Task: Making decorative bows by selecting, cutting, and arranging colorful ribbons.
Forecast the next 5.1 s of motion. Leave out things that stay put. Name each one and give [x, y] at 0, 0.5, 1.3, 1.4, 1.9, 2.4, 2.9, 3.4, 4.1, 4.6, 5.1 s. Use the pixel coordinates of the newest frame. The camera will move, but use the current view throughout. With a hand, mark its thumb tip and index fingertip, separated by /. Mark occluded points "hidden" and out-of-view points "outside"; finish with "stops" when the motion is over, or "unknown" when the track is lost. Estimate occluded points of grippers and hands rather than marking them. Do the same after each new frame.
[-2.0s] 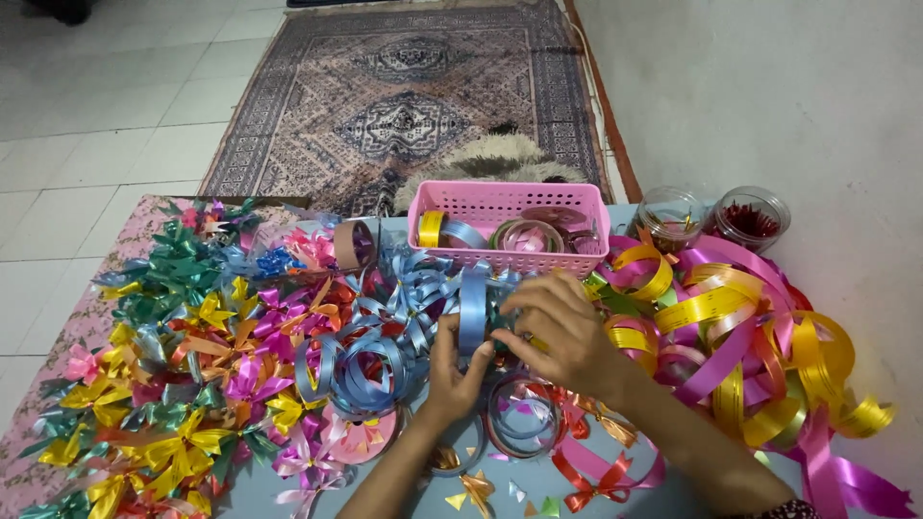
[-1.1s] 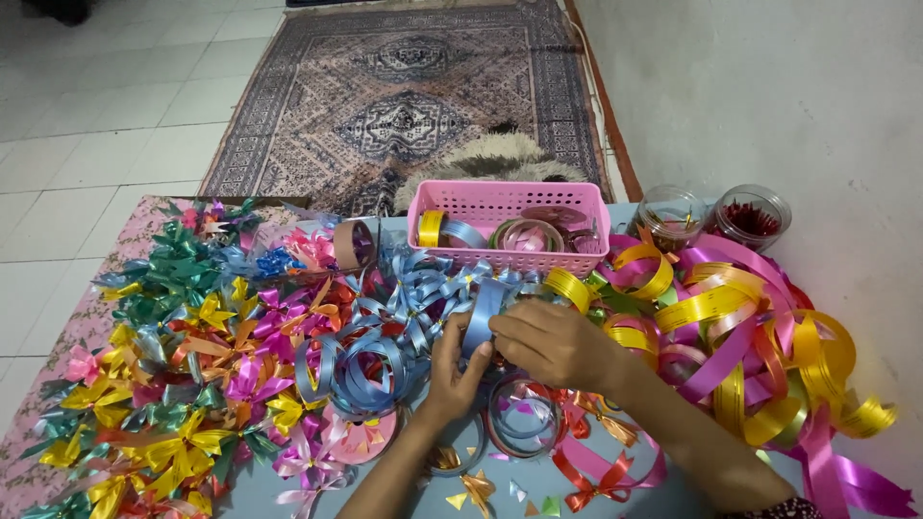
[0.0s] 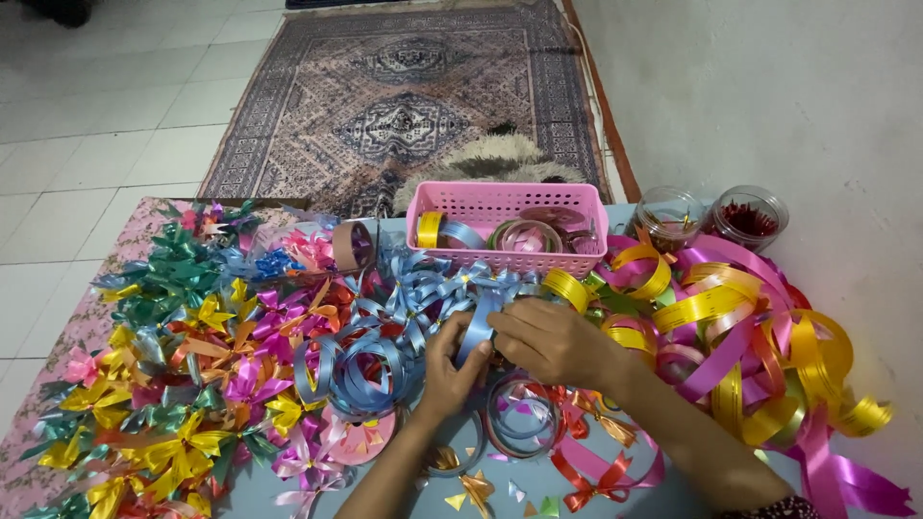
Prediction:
wide light blue ribbon roll: [480, 326] [480, 325] [475, 321] [479, 318] [479, 329] [467, 338] [458, 339] [461, 397] [489, 464] [483, 412] [476, 353]
left hand: [487, 339]/[489, 333] [492, 340]/[489, 334] [505, 356]/[492, 338] [505, 349]/[496, 346] [510, 353]/[477, 356] [483, 370]/[476, 340] [426, 345]/[471, 308] [432, 308]/[441, 292] [483, 325]/[493, 321] [498, 373]/[521, 356] [470, 324]/[483, 298]
right hand: [493, 335]/[493, 336] [497, 321]/[509, 332] [553, 279]/[534, 275] [550, 274]/[537, 282] [542, 285]/[542, 287] [547, 273]/[541, 279] [550, 260]/[536, 287] [512, 296]/[511, 297] [539, 496]/[525, 488] [532, 443]/[518, 428] [541, 334]/[515, 321]

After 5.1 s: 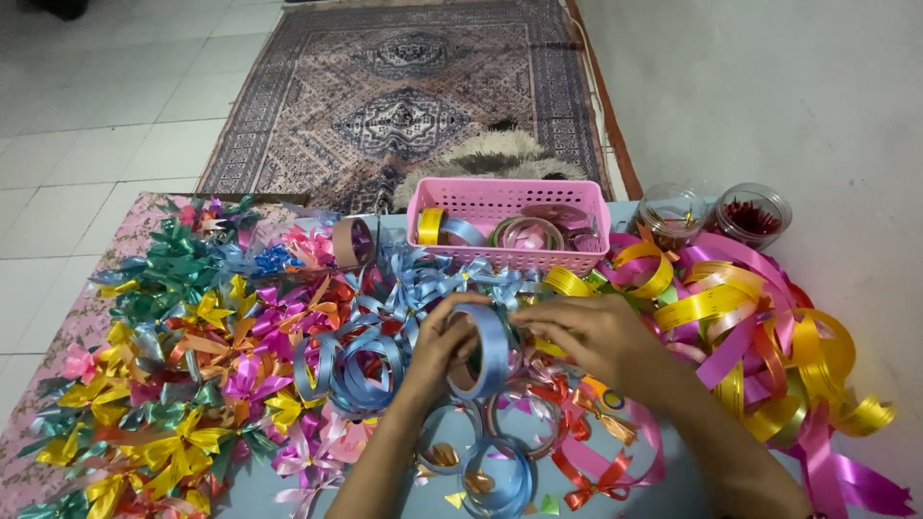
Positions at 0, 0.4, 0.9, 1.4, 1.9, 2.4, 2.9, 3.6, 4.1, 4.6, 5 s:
wide light blue ribbon roll: [477, 350] [422, 349] [406, 345] [412, 347] [409, 347] [415, 349] [419, 347] stops
magenta ribbon roll: hidden hidden [479, 348] [479, 348] [482, 342] [543, 332] [524, 156] [496, 216] stops
thin red ribbon roll: [524, 418] [524, 418] [524, 418] [524, 418] [524, 418] [524, 418] [524, 418] [524, 418] [524, 418] [522, 403] [554, 249]
left hand: [472, 321]/[485, 295] [440, 309]/[440, 314] [416, 291]/[425, 308] [417, 293]/[423, 311] [413, 294]/[420, 311] [423, 296]/[428, 313] [428, 295]/[431, 310] stops
right hand: [543, 331]/[517, 319] [517, 322]/[547, 339] [488, 380]/[488, 383] [480, 385]/[479, 377] [507, 362]/[499, 359] [582, 308]/[572, 299] [569, 148]/[561, 141] [529, 226]/[523, 223] [512, 295]/[495, 285] [523, 377]/[506, 355] [574, 218]/[564, 204]

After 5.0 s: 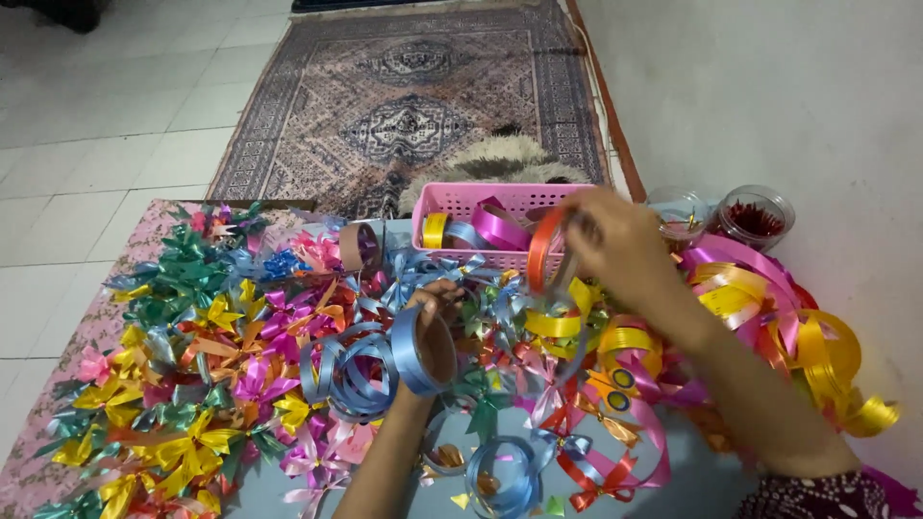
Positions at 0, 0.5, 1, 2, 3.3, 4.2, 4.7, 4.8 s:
wide light blue ribbon roll: [424, 349] [460, 376] [506, 390] [424, 349] [447, 357] [479, 345] [488, 350] [490, 351]
thin red ribbon roll: [549, 252] [541, 221] [553, 220] [562, 230] stops
thin light blue ribbon roll: [453, 438] [453, 438] [453, 438] [450, 436] [516, 212] stops
left hand: [430, 299]/[436, 313] [496, 343]/[483, 349] [521, 363]/[509, 359] [419, 303]/[421, 309] [459, 307]/[454, 314] [466, 323]/[466, 313] [472, 326]/[478, 319] [475, 327]/[479, 319]
right hand: [572, 223]/[561, 209] [567, 211]/[567, 200] [582, 200]/[587, 200] [494, 454]/[481, 451] [550, 250]/[551, 242] [525, 362]/[526, 365] [540, 351]/[530, 341] [538, 362]/[533, 347]

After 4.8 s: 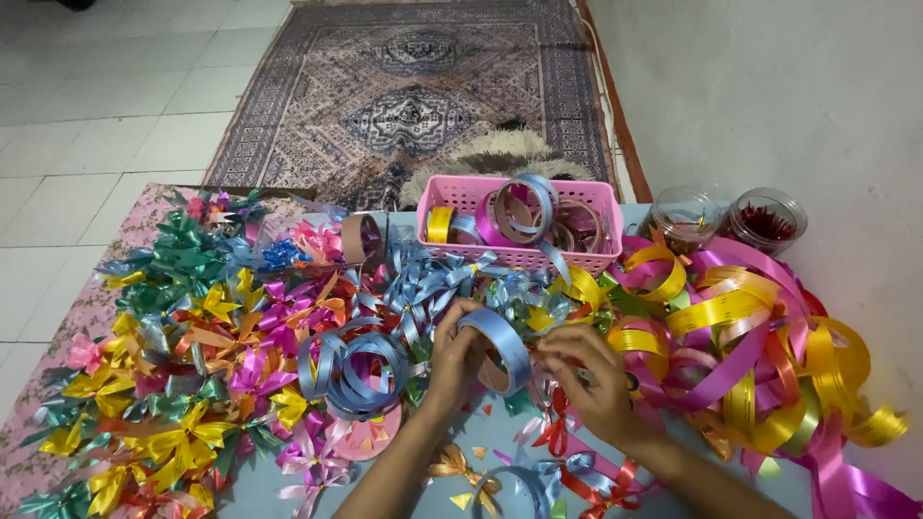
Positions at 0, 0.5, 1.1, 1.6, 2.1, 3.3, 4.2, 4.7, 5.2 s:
wide light blue ribbon roll: [495, 350] [497, 365] [496, 364] [495, 363] [495, 364] [496, 364] [483, 350] [484, 353] [473, 346]
left hand: [480, 325]/[485, 317] [494, 334]/[499, 331] [490, 333]/[497, 332] [489, 331]/[496, 332] [489, 332]/[495, 333] [486, 330]/[496, 332] [467, 320]/[472, 320] [470, 319]/[476, 320] [459, 315]/[464, 315]
right hand: [546, 363]/[541, 348] [532, 386]/[527, 368] [529, 384]/[524, 372] [531, 385]/[528, 373] [531, 388]/[525, 377] [541, 375]/[533, 367] [530, 373]/[525, 366] [531, 381]/[522, 371] [503, 423]/[499, 419]

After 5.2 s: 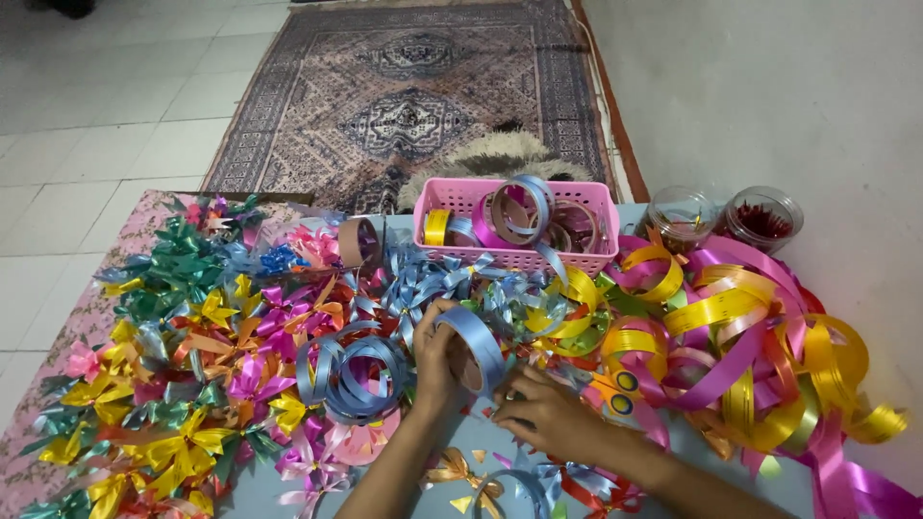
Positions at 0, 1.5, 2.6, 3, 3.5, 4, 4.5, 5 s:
wide light blue ribbon roll: [470, 349] [483, 357] [493, 362] [496, 363] [483, 355] [460, 345] stops
left hand: [455, 318]/[461, 319] [471, 327]/[474, 321] [484, 336]/[489, 329] [488, 336]/[491, 333] [467, 329]/[477, 322] [440, 317]/[442, 336] [440, 313]/[443, 321] [448, 313]/[455, 317]
right hand: [501, 426]/[496, 422] [537, 372]/[527, 365] [535, 377]/[530, 363] [536, 372]/[536, 365] [529, 396]/[526, 390] [518, 416]/[513, 410] [503, 427]/[503, 423] [516, 426]/[500, 415]

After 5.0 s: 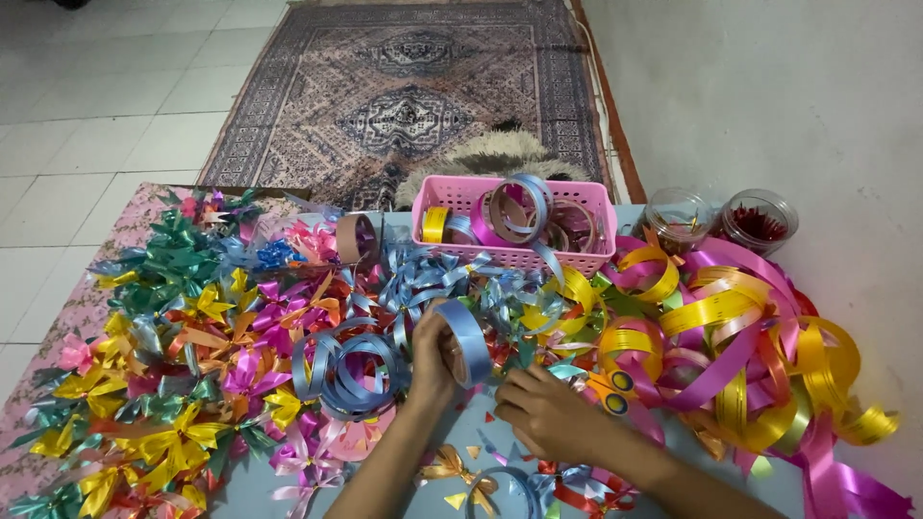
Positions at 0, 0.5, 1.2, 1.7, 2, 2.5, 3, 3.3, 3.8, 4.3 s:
wide light blue ribbon roll: [463, 343] [469, 348] [470, 350] [472, 352] [471, 351] [478, 333] [488, 334] [488, 332] stops
loose light blue ribbon coil: [503, 495] [503, 495] [503, 495] [503, 495] [503, 495] [503, 495] [503, 495] [503, 495] [503, 495] [511, 426]
left hand: [448, 311]/[455, 314] [456, 319]/[458, 318] [454, 324]/[459, 320] [454, 327]/[461, 320] [455, 326]/[460, 319] [457, 326]/[465, 301] [454, 307]/[470, 301] [452, 306]/[462, 296] [474, 328]/[483, 301] [429, 306]/[473, 306]
right hand: [515, 423]/[498, 413] [503, 413]/[508, 411] [502, 446]/[475, 435] [490, 445]/[503, 441] [501, 446]/[487, 438] [505, 423]/[500, 411] [570, 361]/[565, 354] [580, 395]/[579, 386] [531, 512]/[483, 488] [527, 409]/[512, 404]

